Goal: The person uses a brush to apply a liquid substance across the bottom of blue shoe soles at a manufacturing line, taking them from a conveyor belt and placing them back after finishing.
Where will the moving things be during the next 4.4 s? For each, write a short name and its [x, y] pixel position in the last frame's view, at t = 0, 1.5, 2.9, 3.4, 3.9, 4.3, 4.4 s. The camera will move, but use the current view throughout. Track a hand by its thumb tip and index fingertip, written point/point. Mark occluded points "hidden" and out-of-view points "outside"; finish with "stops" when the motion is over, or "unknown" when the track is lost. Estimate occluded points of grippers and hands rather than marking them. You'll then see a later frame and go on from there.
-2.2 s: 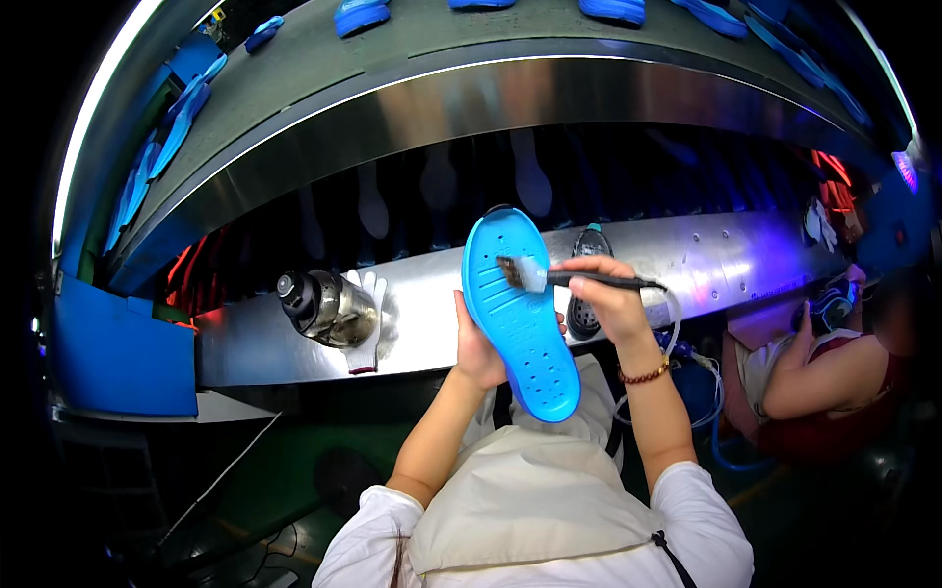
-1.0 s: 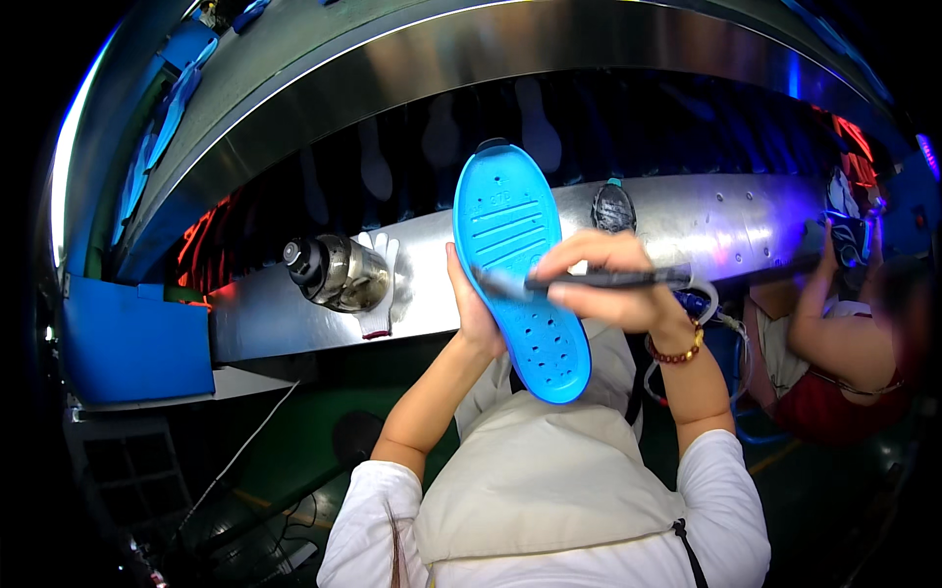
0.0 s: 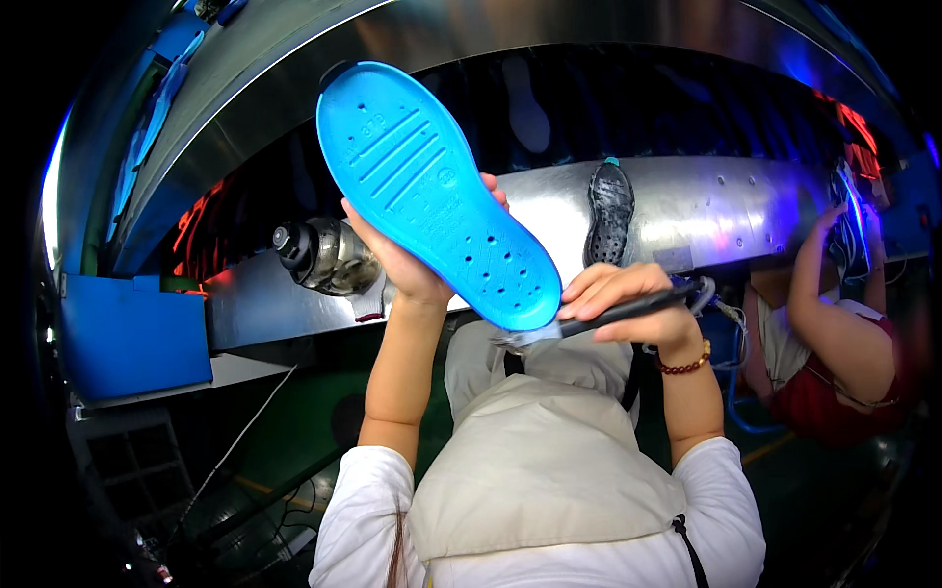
black-handled glue brush: [601, 316] [640, 268] [618, 250] [599, 318] [609, 264] [594, 354] [637, 282]
blue shoe sole: [437, 201] [539, 255] [569, 239] [532, 197] [541, 182] [526, 159] [520, 153]
left hand: [344, 202]/[453, 150] [427, 228]/[497, 247] [534, 239]/[576, 230] [484, 214]/[549, 189] [479, 202]/[545, 171] [459, 187]/[553, 150] [455, 182]/[550, 142]
right hand: [586, 333]/[573, 308] [624, 284]/[610, 262] [610, 241]/[606, 239] [580, 319]/[573, 299] [591, 268]/[585, 243] [579, 365]/[565, 345] [620, 292]/[620, 267]

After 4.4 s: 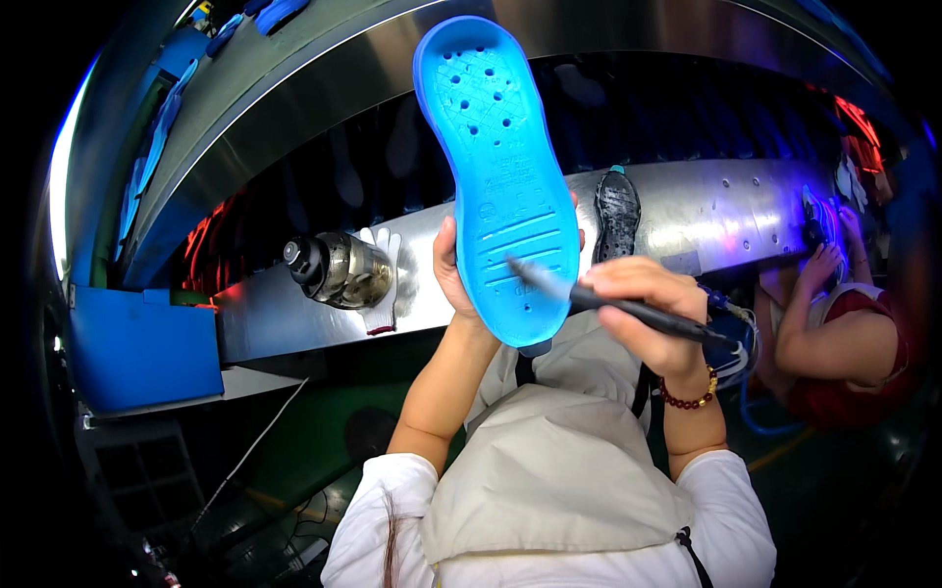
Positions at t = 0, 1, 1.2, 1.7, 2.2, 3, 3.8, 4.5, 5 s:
black-handled glue brush: [615, 304] [601, 333] [588, 341] [605, 338] [643, 315] [653, 256] [621, 263] [615, 241] [621, 237]
blue shoe sole: [502, 184] [513, 157] [512, 164] [565, 269] [536, 278] [320, 194] [139, 137] stops
blue shoe sole: hidden hidden hidden hidden hidden [200, 18] [252, 1] [224, 78] [442, 270]
left hand: [441, 214]/[531, 170] [442, 184]/[504, 164] [451, 174]/[514, 166] [534, 232]/[560, 254] [516, 256]/[532, 277] [238, 260]/[358, 178] [259, 34]/[233, 21] [172, 170]/[156, 159] [401, 280]/[437, 249]
right hand: [600, 315]/[599, 292] [587, 343]/[577, 323] [570, 356]/[560, 341] [593, 353]/[574, 345] [629, 334]/[612, 315] [679, 253]/[654, 245] [635, 254]/[617, 251] [628, 230]/[609, 227] [608, 243]/[601, 217]

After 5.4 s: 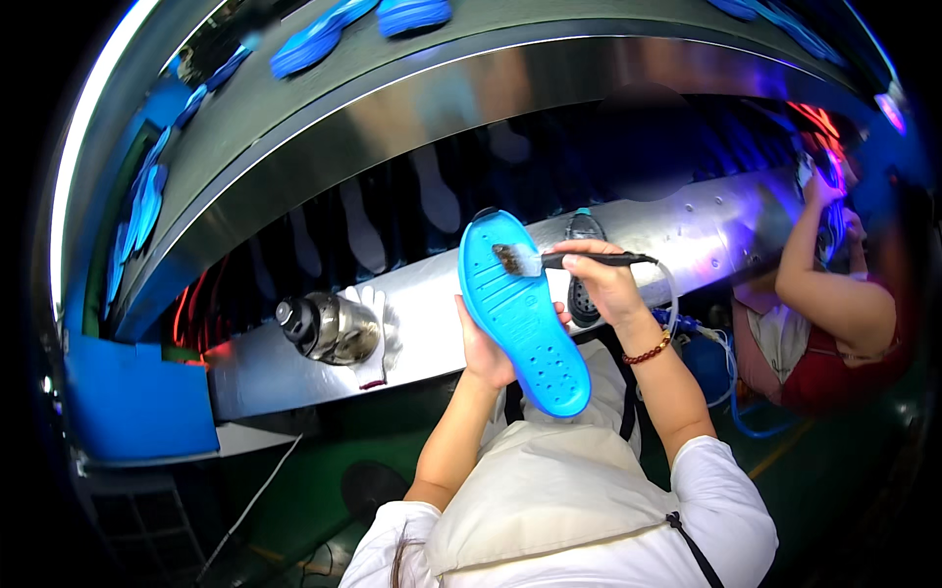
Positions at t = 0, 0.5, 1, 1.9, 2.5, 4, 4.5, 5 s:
black-handled glue brush: [571, 260] [544, 354] [569, 340] [594, 328] [560, 336] [597, 330] [583, 334] [589, 401]
blue shoe sole: [523, 313] [472, 299] [501, 309] [424, 266] [496, 217] [466, 306] [494, 322] [448, 302]
left hand: [452, 298]/[540, 280] [412, 298]/[478, 268] [422, 289]/[500, 256] [338, 283]/[431, 219] [430, 297]/[487, 250] [409, 276]/[474, 251] [414, 279]/[495, 254] [357, 275]/[448, 234]
right hand: [567, 262]/[553, 250] [532, 357]/[522, 344] [557, 365]/[536, 349] [590, 347]/[572, 325] [562, 349]/[545, 323] [594, 339]/[580, 316] [562, 344]/[555, 332] [577, 417]/[563, 404]

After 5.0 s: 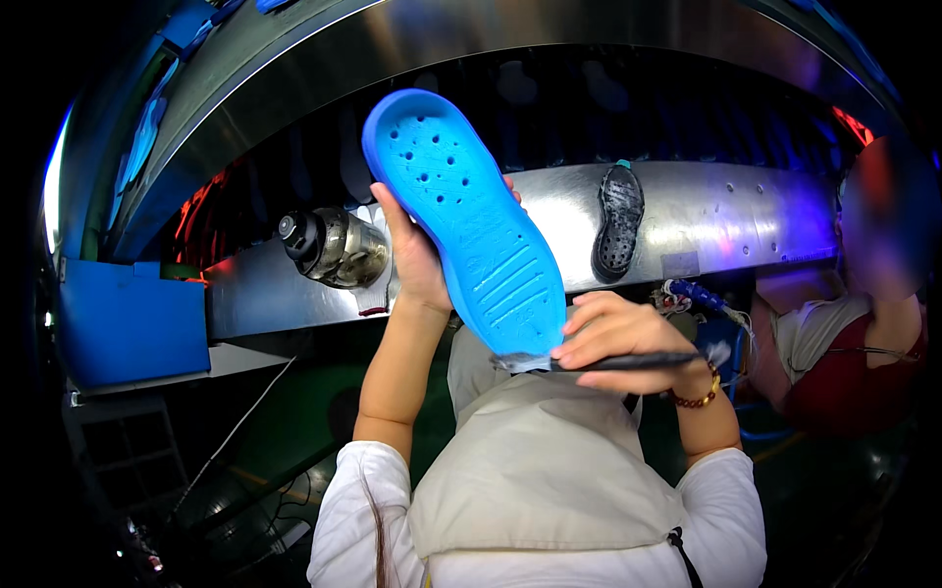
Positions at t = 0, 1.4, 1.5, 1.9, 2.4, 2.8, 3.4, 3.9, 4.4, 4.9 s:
black-handled glue brush: [601, 362] [602, 328] [589, 354] [630, 351] [611, 289] [637, 219] [639, 254] [608, 273] [627, 257] [649, 257]
blue shoe sole: [468, 228] [572, 208] [588, 253] [573, 282] [574, 241] [555, 236] [165, 75] [161, 96] stops
blue shoe sole: outside outside outside outside outside outside outside outside [225, 50] [496, 239]
left hand: [371, 188]/[479, 155] [483, 198]/[541, 202] [528, 229]/[558, 235] [536, 258]/[545, 261] [506, 231]/[540, 232] [503, 235]/[547, 238] [155, 139]/[174, 97] [270, 18]/[246, 20] [196, 151]/[219, 121] [446, 249]/[489, 222]
right hand: [584, 376]/[572, 359] [586, 349]/[578, 328] [580, 367]/[562, 355] [618, 352]/[599, 349] [596, 299]/[579, 282] [629, 215]/[628, 198] [652, 249]/[632, 244] [622, 265]/[602, 259] [615, 261]/[609, 242] [637, 265]/[629, 239]

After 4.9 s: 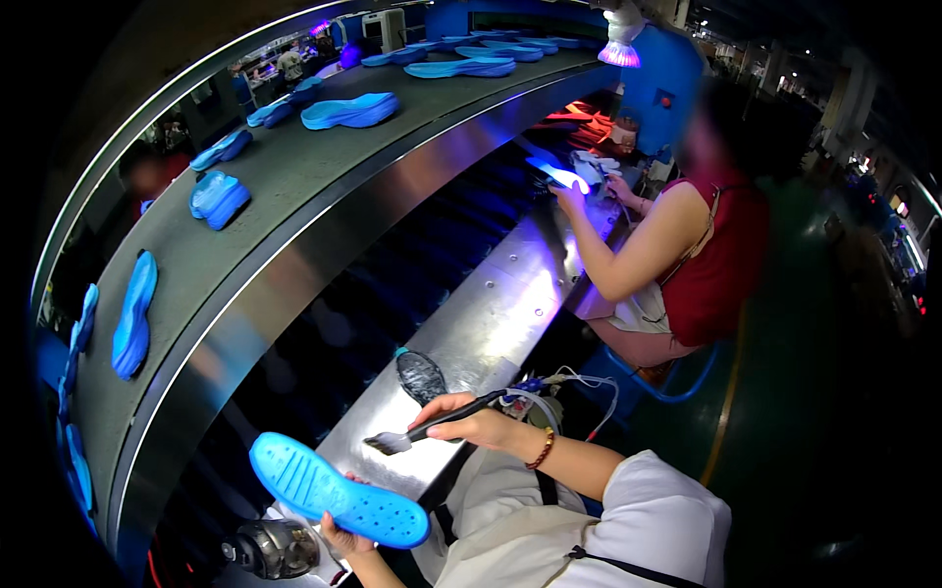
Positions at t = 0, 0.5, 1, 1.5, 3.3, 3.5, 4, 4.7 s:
black-handled glue brush: [434, 422] [395, 416] [387, 472] [380, 450] [425, 504] [416, 493] [444, 490] [417, 437]
blue shoe sole: [339, 492] [384, 469] [376, 471] [372, 482] [315, 433] [343, 439] [371, 475] [355, 482]
left hand: [325, 516]/[340, 477] [336, 483]/[399, 439] [336, 483]/[367, 439] [324, 496]/[365, 443] [301, 509]/[323, 461] [314, 499]/[344, 456] [334, 491]/[373, 472] [301, 516]/[334, 489]
right hand: [430, 435]/[413, 424] [393, 419]/[379, 415] [379, 478]/[368, 471] [373, 465]/[357, 457] [430, 511]/[405, 506] [424, 509]/[401, 505] [439, 498]/[423, 508] [434, 462]/[411, 460]

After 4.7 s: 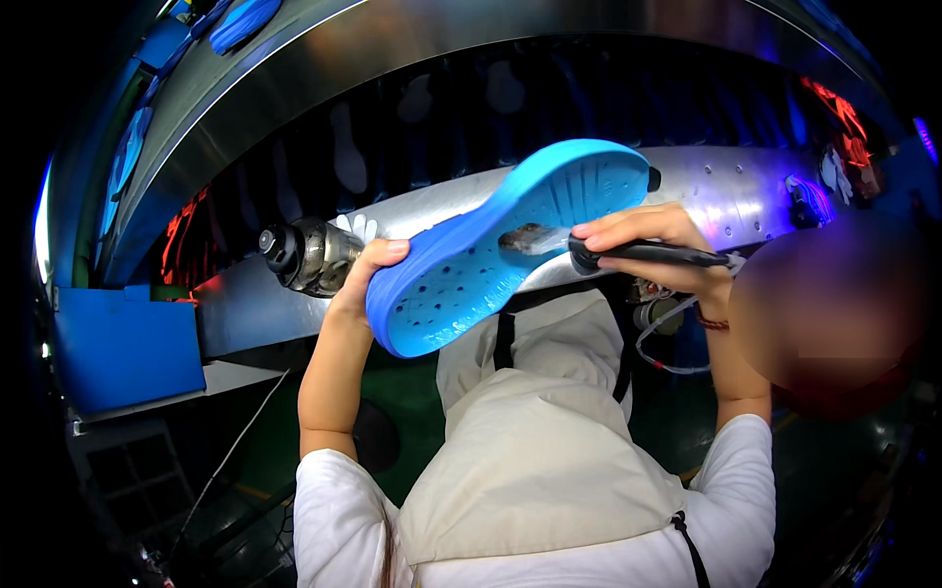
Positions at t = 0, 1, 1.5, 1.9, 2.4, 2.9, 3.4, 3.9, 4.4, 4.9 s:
black-handled glue brush: [615, 248] [582, 299] [577, 317] [608, 316] [566, 326] [583, 307] [595, 323] [641, 293] [654, 266] [581, 204]
blue shoe sole: [508, 245] [469, 238] [451, 220] [431, 202] [487, 164] [509, 150] [586, 215] [565, 267] [542, 248] [550, 214]
left hand: [397, 244]/[452, 235] [380, 203]/[481, 170] [346, 198]/[454, 146] [313, 186]/[429, 119] [404, 237]/[466, 185] [402, 213]/[466, 169] [501, 209]/[546, 214] [524, 252]/[533, 256] [490, 242]/[506, 232] [526, 218]/[544, 210]
right hand: [606, 286]/[590, 267] [558, 305]/[548, 294] [568, 333]/[552, 315] [601, 330]/[587, 308] [571, 336]/[560, 312] [578, 319]/[567, 299] [586, 340]/[568, 328] [626, 307]/[607, 299] [637, 288]/[624, 274] [542, 206]/[556, 227]

